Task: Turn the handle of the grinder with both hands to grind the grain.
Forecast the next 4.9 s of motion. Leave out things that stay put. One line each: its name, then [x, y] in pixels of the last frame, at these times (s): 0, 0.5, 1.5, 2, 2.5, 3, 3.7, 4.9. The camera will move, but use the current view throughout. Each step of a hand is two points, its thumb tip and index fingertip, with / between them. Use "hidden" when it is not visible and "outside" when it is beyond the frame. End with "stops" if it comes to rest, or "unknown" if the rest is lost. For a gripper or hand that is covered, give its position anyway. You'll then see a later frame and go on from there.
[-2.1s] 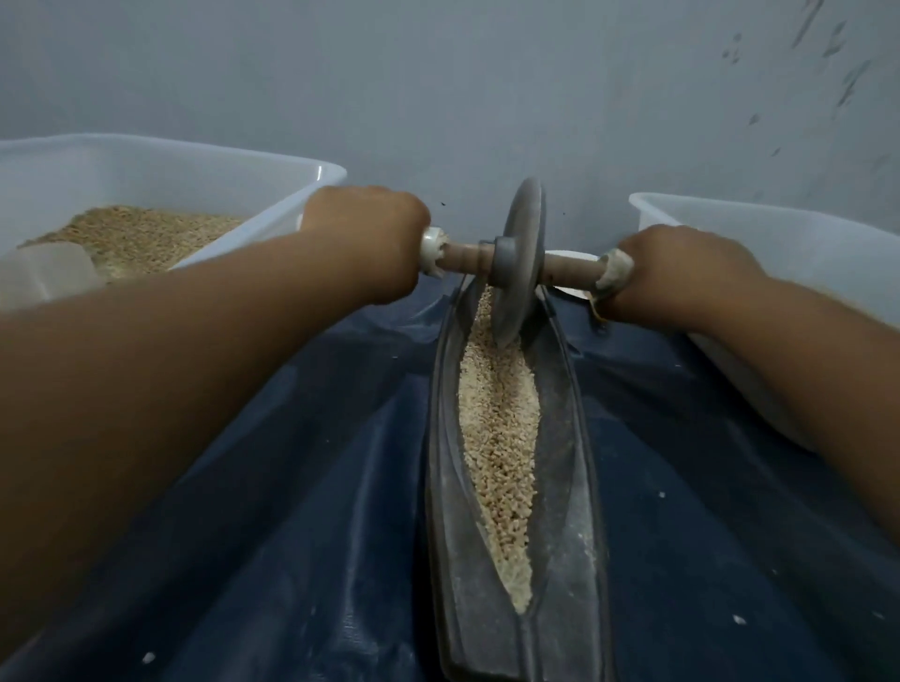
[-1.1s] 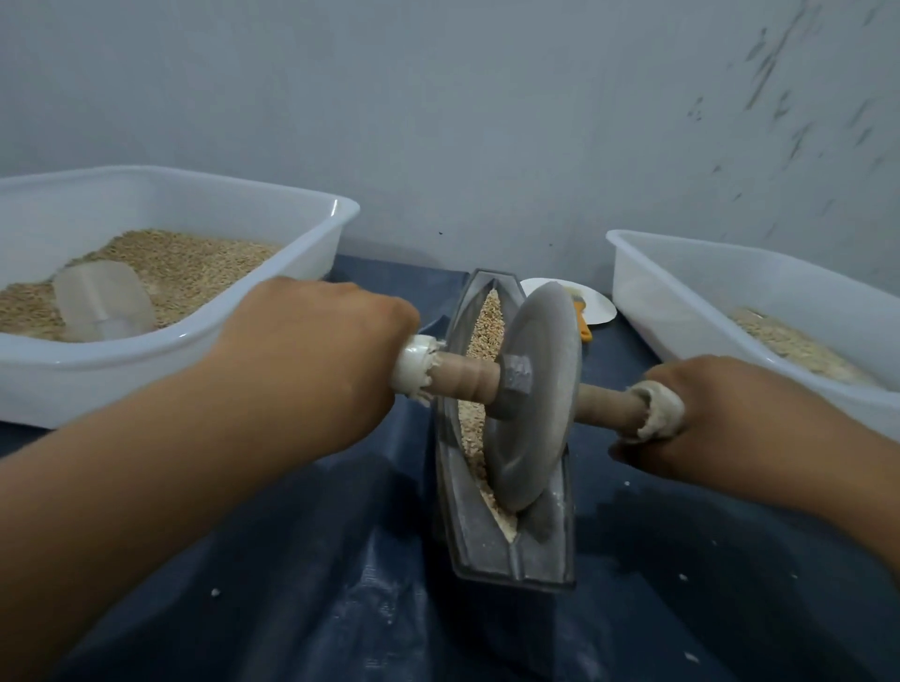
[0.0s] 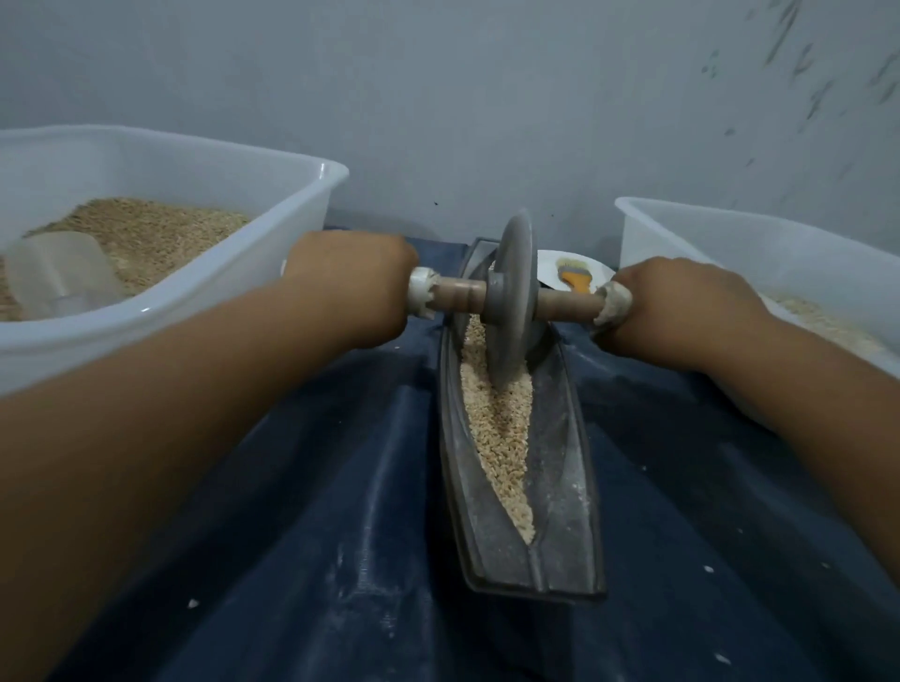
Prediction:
metal grinding wheel with handles: [513, 300] [525, 351] [514, 260] [507, 323] [539, 379] [513, 279] [529, 339] [516, 263]
left hand: [390, 303]/[398, 293] [362, 333]/[365, 331] [396, 256]/[404, 248] [373, 326]/[369, 319] [325, 394]/[326, 370] [410, 270]/[418, 262] [409, 313]/[413, 308] [418, 252]/[429, 243]
right hand: [603, 322]/[613, 313] [626, 371]/[660, 375] [595, 295]/[611, 286] [622, 330]/[648, 333] [656, 404]/[693, 404] [569, 294]/[587, 297] [588, 371]/[615, 370] [578, 279]/[591, 287]

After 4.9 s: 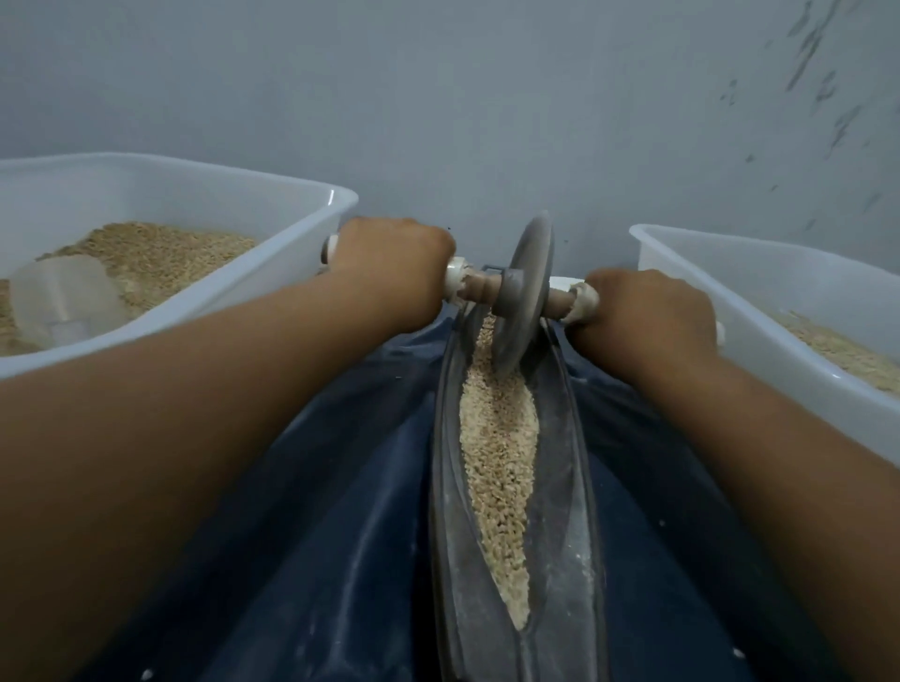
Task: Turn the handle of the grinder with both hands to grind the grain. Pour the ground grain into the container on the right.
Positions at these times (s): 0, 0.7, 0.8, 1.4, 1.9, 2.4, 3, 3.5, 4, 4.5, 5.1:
metal grinding wheel with handles: [523, 294] [531, 346] [527, 351] [526, 412] [528, 380] [514, 300] [517, 350] [528, 439] [444, 327] [313, 253] [324, 306]
boat-shaped metal grinder trough: [512, 471] [512, 471] [512, 471] [512, 471] [512, 471] [512, 471] [512, 471] [512, 471] [512, 471] [512, 471] [536, 445]
left hand: [421, 281]/[433, 272] [417, 317]/[422, 305] [413, 322]/[417, 313] [383, 383]/[379, 381] [398, 356]/[398, 350] [415, 302]/[422, 291] [401, 338]/[408, 330] [369, 424]/[352, 408] [378, 474]/[341, 439] [367, 411]/[336, 393] [358, 448]/[343, 432]
right hand: [589, 311]/[602, 320] [584, 373]/[609, 381] [586, 377]/[613, 387] [616, 425]/[665, 437] [603, 410]/[626, 415] [586, 309]/[598, 311] [585, 359]/[613, 362] [624, 431]/[674, 437] [542, 203]/[537, 213] [564, 277]/[595, 248] [564, 404]/[544, 414]

